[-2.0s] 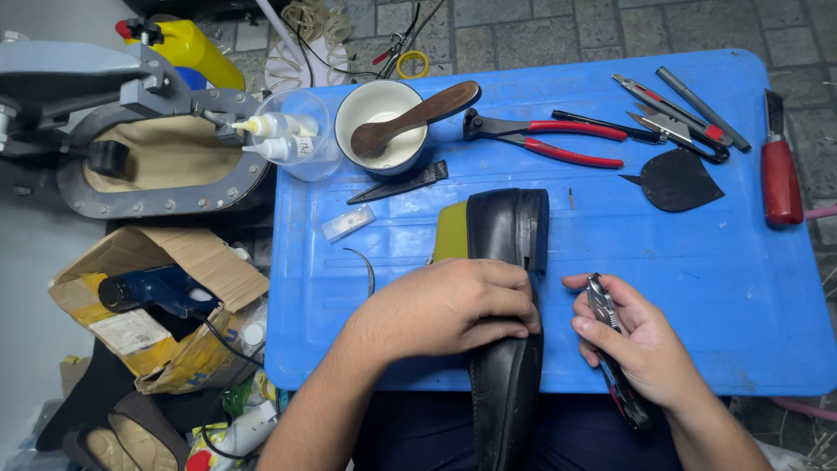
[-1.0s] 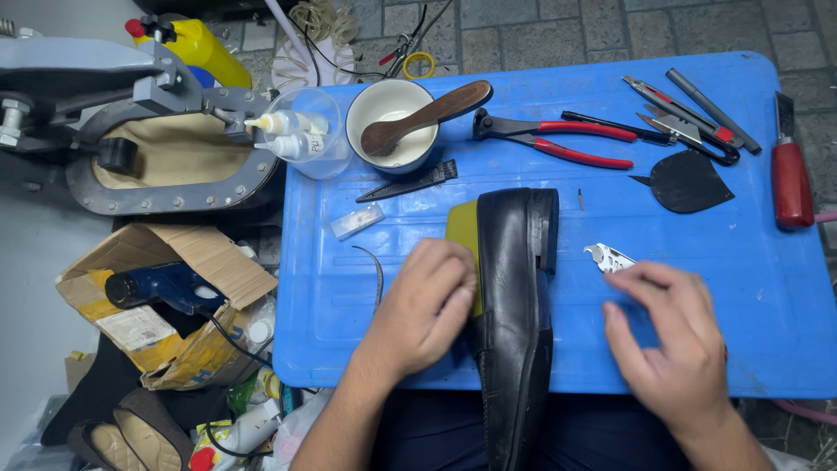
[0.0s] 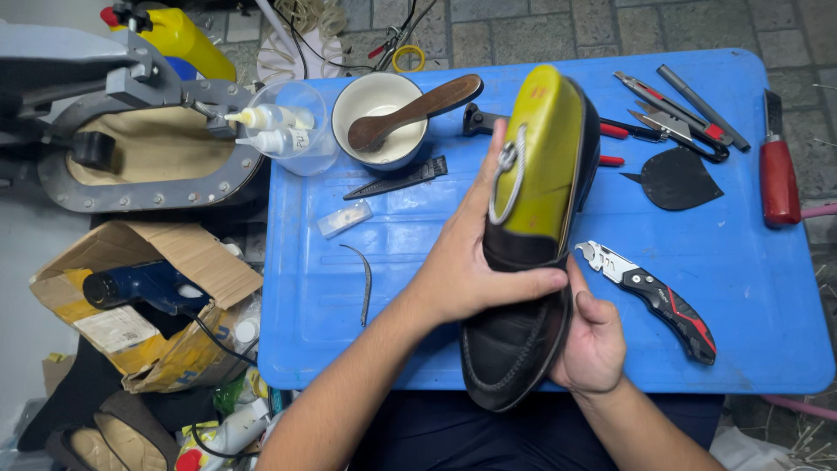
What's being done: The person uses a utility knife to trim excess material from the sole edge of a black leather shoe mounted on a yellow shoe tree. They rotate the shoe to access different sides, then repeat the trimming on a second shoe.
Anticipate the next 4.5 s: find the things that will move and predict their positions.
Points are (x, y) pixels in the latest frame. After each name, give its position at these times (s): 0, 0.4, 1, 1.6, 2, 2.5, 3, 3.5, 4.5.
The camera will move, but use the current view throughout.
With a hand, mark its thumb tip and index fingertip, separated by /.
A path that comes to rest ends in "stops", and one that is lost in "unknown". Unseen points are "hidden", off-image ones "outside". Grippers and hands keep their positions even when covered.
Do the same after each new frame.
black leather loafer on yellow shoe tree: (530, 242) (521, 219) (585, 216) (572, 218) (574, 220) (601, 226) (605, 301) (627, 273) (577, 275)
left hand: (558, 277)/(496, 131) (529, 251)/(490, 126) (528, 297)/(528, 215) (566, 368)/(500, 343) (516, 351)/(505, 341) (534, 361)/(526, 322) (475, 240)/(477, 133) (445, 256)/(471, 237) (487, 356)/(433, 272)
right hand: (587, 289)/(545, 237) (565, 246)/(540, 206) (625, 265)/(566, 214) (612, 273)/(567, 222) (608, 274)/(562, 229) (647, 285)/(578, 247) (686, 325)/(563, 326) (627, 353)/(681, 231) (639, 245)/(632, 212)

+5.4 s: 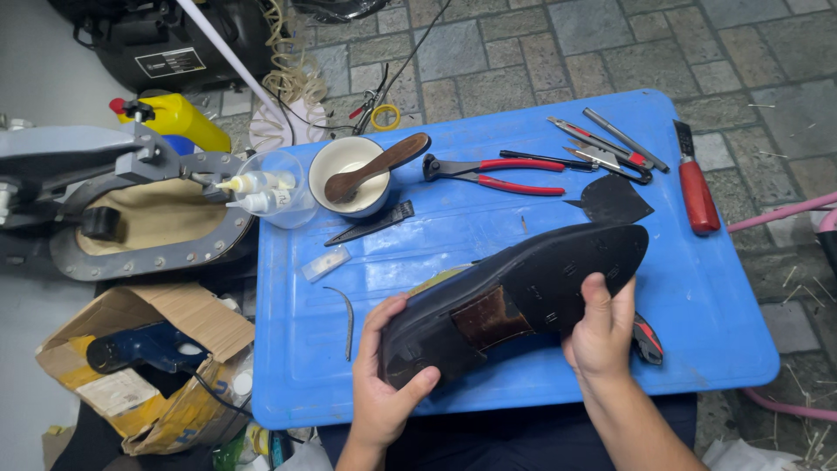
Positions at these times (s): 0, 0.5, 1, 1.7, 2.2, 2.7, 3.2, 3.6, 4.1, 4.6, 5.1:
black leather loafer on yellow shoe tree: (510, 304) (500, 293) (502, 292) (502, 296) (503, 296) (502, 299) (435, 319) (409, 319) (594, 160) (587, 103) (562, 108)
left hand: (433, 372)/(402, 304) (414, 379)/(381, 330) (393, 360)/(383, 319) (395, 356)/(389, 317) (406, 371)/(380, 310) (387, 366)/(331, 288) (389, 368)/(328, 318) (374, 375)/(332, 315) (561, 223)/(518, 180) (562, 124)/(542, 84) (525, 105)/(519, 66)
right hand: (596, 274)/(597, 241) (614, 298)/(572, 251) (593, 291)/(562, 251) (579, 299)/(562, 254) (583, 298)/(561, 253) (589, 303)/(567, 266) (529, 312)/(530, 254) (522, 313)/(527, 250) (749, 244)/(756, 186) outside outside

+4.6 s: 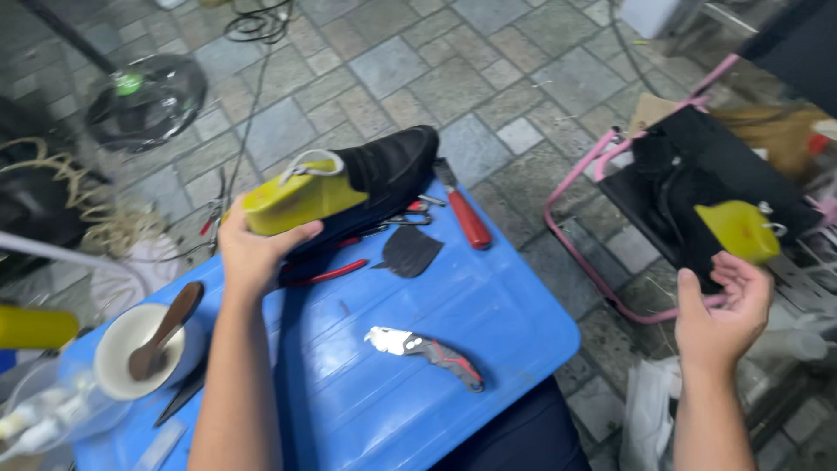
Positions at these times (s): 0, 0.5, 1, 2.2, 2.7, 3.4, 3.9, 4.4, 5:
black leather loafer on yellow shoe tree: (343, 190) (333, 195) (354, 202) (354, 202) (354, 202) (354, 202) (354, 202) (375, 191) (377, 190)
black leather loafer on yellow shoe tree: (713, 220) (707, 235) (721, 237) (297, 467) outside (359, 453) (310, 449) stops
black rubber sole scrap: (409, 251) (409, 251) (409, 251) (409, 251) (409, 251) (409, 251) (409, 251) (422, 290) (426, 300)
left hand: (316, 226)/(284, 197) (285, 215)/(268, 180) (287, 226)/(247, 194) outside/(245, 432) outside/(248, 440) (252, 458)/(278, 439) (222, 460)/outside (341, 243)/(300, 172) (344, 208)/(310, 191)
right hand: (683, 275)/(722, 265) (703, 266)/(741, 261) (760, 297)/(751, 266) (364, 448)/(345, 420) (320, 368)/(310, 363) (307, 359)/(303, 361) (454, 219)/(459, 209) (412, 309)/(418, 283) (410, 237)/(411, 227)

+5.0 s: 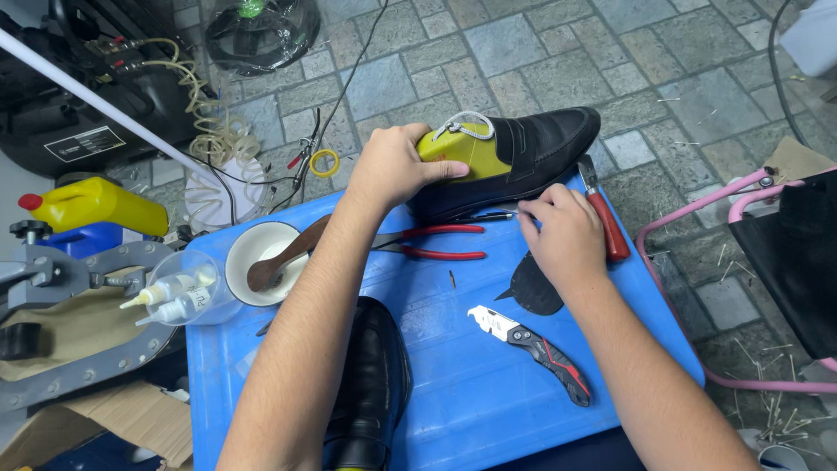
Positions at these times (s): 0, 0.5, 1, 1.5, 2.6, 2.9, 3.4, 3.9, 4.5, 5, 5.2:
black leather loafer on yellow shoe tree: (504, 161) (498, 163) (486, 171) stops
trapezoid utility blade: hidden (533, 251) (482, 358) (476, 430) (473, 431) (475, 431) (477, 435) (479, 448) outside outside (478, 463)
left hand: (468, 173)/(431, 148) (459, 173)/(424, 124) (478, 394)/(474, 359) outside/(412, 457) (449, 452)/(447, 416) (453, 455)/(450, 424) (457, 462)/(455, 426) (457, 470)/(447, 461) outside outside/(455, 469) outside/(456, 461)
right hand: (519, 218)/(523, 208) (550, 256)/(544, 254) (509, 360)/(506, 355) (498, 442)/(488, 410) (495, 445)/(489, 412) (495, 445)/(494, 414) (499, 447)/(498, 410) (498, 457)/(491, 426) outside/(495, 467) outside/(495, 465) (492, 467)/(492, 458)

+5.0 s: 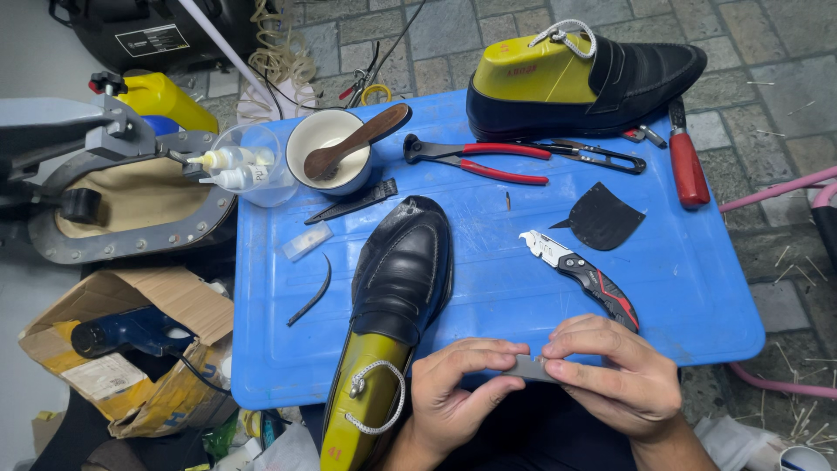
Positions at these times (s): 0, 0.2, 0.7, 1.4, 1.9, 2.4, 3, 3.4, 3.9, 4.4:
black and red folding utility knife: (585, 271) (585, 271) (585, 271) (585, 271) (585, 271) (577, 271) (591, 287) (652, 306) (679, 304) (654, 321)
trapezoid utility blade: (530, 369) (528, 361) (526, 357) (535, 381) (529, 348) (523, 323) (523, 323) (523, 323) (523, 317) (523, 312)
small hooked blade: (524, 235) (524, 235) (524, 235) (524, 235) (524, 235) (521, 249) (570, 266) (591, 190) (651, 206) (651, 206)
left hand: (523, 385)/(509, 359) (522, 385)/(509, 353) (518, 371)/(506, 344) (520, 359)/(528, 346) (518, 351)/(507, 301) (513, 295)/(488, 274) (565, 267)/(566, 261) (589, 178)/(583, 188) (586, 202)/(571, 188) (535, 339)/(511, 284)
right hand: (547, 374)/(552, 357) (543, 366)/(550, 350) (547, 363)/(541, 342) (546, 374)/(541, 355) (539, 354)/(541, 324) (570, 286)/(583, 256) (591, 275)/(595, 306) (641, 242)/(620, 274) (698, 248)/(659, 278) (646, 264)/(620, 296)

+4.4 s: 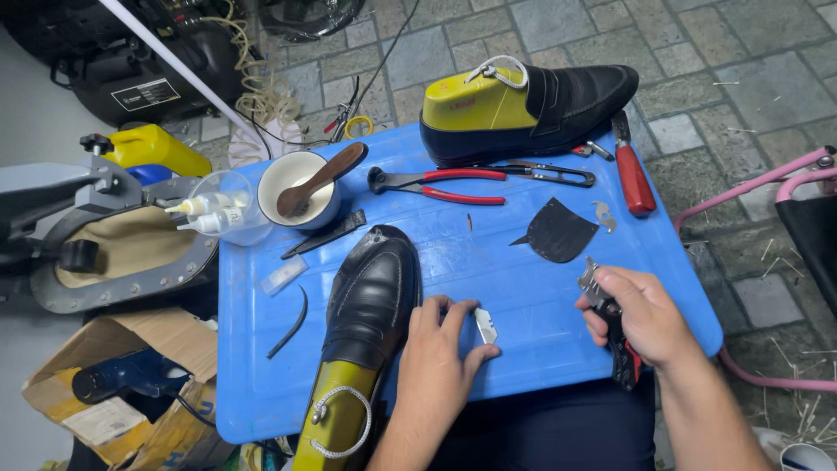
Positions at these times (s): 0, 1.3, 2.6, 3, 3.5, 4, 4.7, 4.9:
black and red folding utility knife: (613, 327) (574, 345) (559, 339) (558, 340) (552, 342) stops
trapezoid utility blade: (485, 326) (489, 318) (502, 308) (509, 312) (510, 316) (512, 311) (504, 300) (502, 301)
left hand: (498, 352)/(473, 299) (481, 323)/(477, 304) (490, 301)/(470, 282) (500, 307)/(478, 283) (504, 309)/(483, 288) (507, 299)/(485, 281) (499, 299)/(483, 275) (497, 299)/(478, 274)
right hand: (605, 271)/(584, 303) (538, 296)/(541, 331) (529, 306)/(540, 340) (528, 308)/(536, 343) (525, 311)/(535, 343) (528, 302)/(532, 337) stops

